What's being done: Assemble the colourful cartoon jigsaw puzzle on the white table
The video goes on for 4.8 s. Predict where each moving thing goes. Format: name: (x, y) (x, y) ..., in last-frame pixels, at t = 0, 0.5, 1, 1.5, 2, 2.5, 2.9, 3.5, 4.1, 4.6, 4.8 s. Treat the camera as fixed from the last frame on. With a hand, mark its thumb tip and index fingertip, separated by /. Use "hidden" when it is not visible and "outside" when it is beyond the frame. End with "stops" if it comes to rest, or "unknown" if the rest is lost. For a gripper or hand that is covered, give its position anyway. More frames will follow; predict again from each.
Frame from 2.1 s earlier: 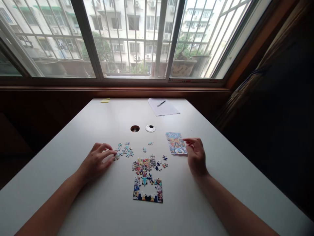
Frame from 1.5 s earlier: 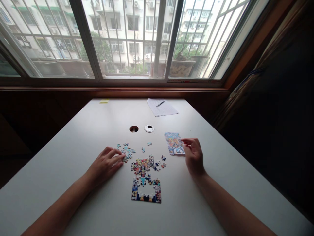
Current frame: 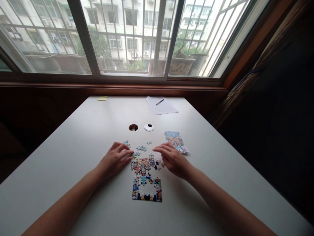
right hand: (165, 155)/(152, 151) (142, 154)/(138, 153) (139, 154)/(139, 154) (139, 153)/(142, 155) (139, 153)/(142, 155) (140, 153)/(141, 154) stops

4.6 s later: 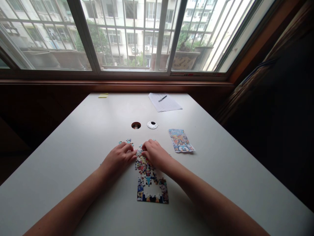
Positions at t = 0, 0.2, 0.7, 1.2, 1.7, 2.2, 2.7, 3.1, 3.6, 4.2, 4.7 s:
left hand: (136, 156)/(137, 154) (135, 156)/(136, 155) (136, 156)/(138, 154) (135, 156)/(139, 153) (134, 157)/(137, 155) (134, 157)/(138, 154) (134, 159)/(139, 155) (134, 160)/(139, 155) (134, 160)/(139, 155) (134, 159)/(138, 155) (134, 164)/(142, 161)
right hand: (143, 152)/(143, 150) (144, 152)/(143, 150) (143, 148)/(142, 149) (141, 151)/(140, 152) (138, 157)/(140, 157) (140, 153)/(141, 153) (142, 151)/(142, 152) (142, 151)/(143, 152) (142, 150)/(143, 151) (143, 150)/(144, 152) (150, 154)/(149, 154)

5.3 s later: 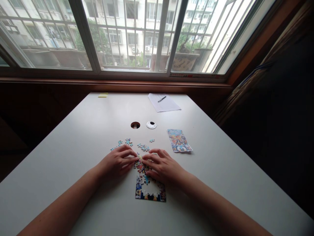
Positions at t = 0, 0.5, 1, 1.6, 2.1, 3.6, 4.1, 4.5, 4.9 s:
left hand: (133, 164)/(141, 161) (133, 163)/(141, 161) (127, 155)/(130, 157) (131, 163)/(138, 161) (132, 163)/(141, 161) (130, 209)/(146, 196) (126, 214)/(142, 204) (127, 215)/(141, 205) (127, 179)/(138, 169)
right hand: (147, 173)/(141, 161) (147, 173)/(141, 161) (146, 174)/(141, 162) (156, 163)/(151, 160) (162, 164)/(155, 162) (173, 216)/(160, 191) (171, 221)/(158, 195) (171, 220)/(158, 195) (164, 181)/(156, 166)

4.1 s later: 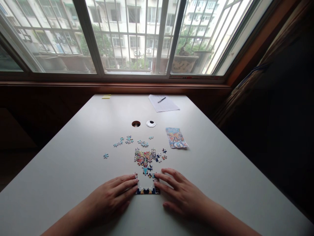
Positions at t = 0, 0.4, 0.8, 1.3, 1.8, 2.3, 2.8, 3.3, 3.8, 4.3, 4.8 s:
left hand: (127, 199)/(141, 190) (127, 199)/(140, 191) (128, 170)/(137, 161) (126, 169)/(135, 162) (125, 169)/(134, 163) stops
right hand: (166, 206)/(155, 184) (166, 205)/(155, 184) (160, 172)/(154, 159) (151, 174)/(145, 161) stops

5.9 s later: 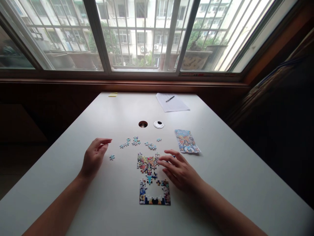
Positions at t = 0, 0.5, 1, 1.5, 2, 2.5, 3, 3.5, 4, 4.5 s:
left hand: (107, 144)/(112, 141) (109, 145)/(113, 143) (108, 146)/(113, 143) (111, 148)/(116, 146) (113, 147)/(117, 147) (113, 148)/(117, 147) (114, 148)/(118, 147) stops
right hand: (166, 170)/(158, 164) (179, 152)/(173, 149) (167, 144)/(166, 147) (177, 142)/(178, 144) (183, 140)/(187, 139) (182, 143)/(186, 142) (180, 144)/(185, 144) (178, 149)/(175, 150) (178, 163)/(173, 163) (177, 164)/(175, 164)

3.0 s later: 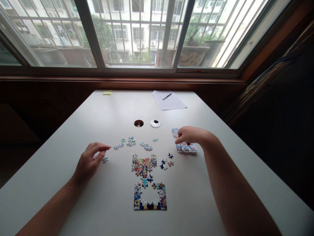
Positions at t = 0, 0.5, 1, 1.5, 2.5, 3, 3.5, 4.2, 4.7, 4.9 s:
right hand: (177, 144)/(182, 143) (175, 149)/(172, 150) (175, 163)/(169, 164) (174, 164)/(171, 165) (174, 167)/(167, 166) (174, 161)/(174, 161) (173, 163)/(173, 163) (174, 163)/(171, 162) stops

